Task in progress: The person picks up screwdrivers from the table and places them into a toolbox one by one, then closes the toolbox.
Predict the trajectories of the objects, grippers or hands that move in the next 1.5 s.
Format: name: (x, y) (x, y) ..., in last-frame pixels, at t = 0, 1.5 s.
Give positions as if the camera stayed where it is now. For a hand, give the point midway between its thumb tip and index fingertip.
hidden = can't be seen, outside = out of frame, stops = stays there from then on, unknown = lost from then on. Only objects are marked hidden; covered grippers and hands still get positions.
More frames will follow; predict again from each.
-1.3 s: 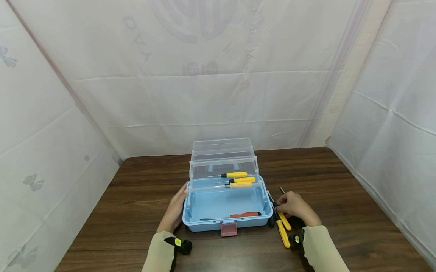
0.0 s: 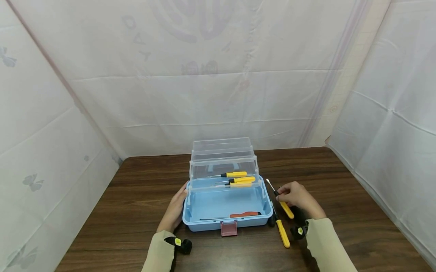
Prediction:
yellow-handled screwdriver: (281, 202) (277, 186)
right hand: (273, 198) (266, 181)

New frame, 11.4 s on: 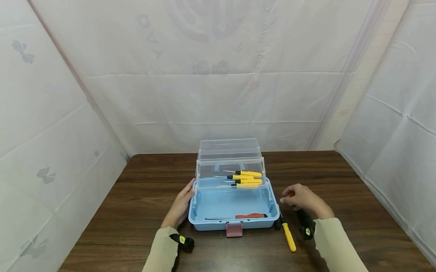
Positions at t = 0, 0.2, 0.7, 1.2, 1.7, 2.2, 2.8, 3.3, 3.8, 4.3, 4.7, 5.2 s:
yellow-handled screwdriver: (285, 227) (285, 227) (285, 227) (286, 228) (287, 225) (287, 223) (288, 222) (289, 221) (289, 215) (289, 211) (289, 206) (289, 200)

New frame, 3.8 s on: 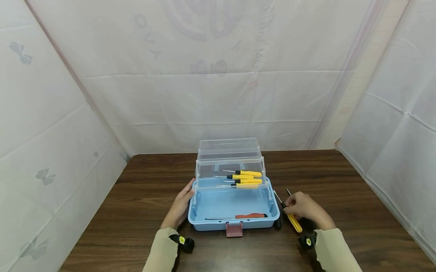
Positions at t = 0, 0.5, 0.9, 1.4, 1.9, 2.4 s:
yellow-handled screwdriver: (290, 215) (289, 210) (289, 205) (289, 199) (287, 192) (282, 186)
right hand: (281, 212) (281, 207) (282, 203) (281, 198) (278, 190) (273, 184)

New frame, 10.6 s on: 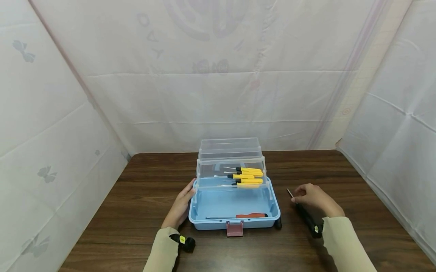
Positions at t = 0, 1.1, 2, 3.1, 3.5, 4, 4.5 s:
black-handled screwdriver: (299, 207) (299, 207) (300, 207) (299, 201) (298, 197) (295, 190) (293, 184)
right hand: (290, 198) (295, 210) (296, 211) (294, 202) (292, 197) (289, 190) (287, 185)

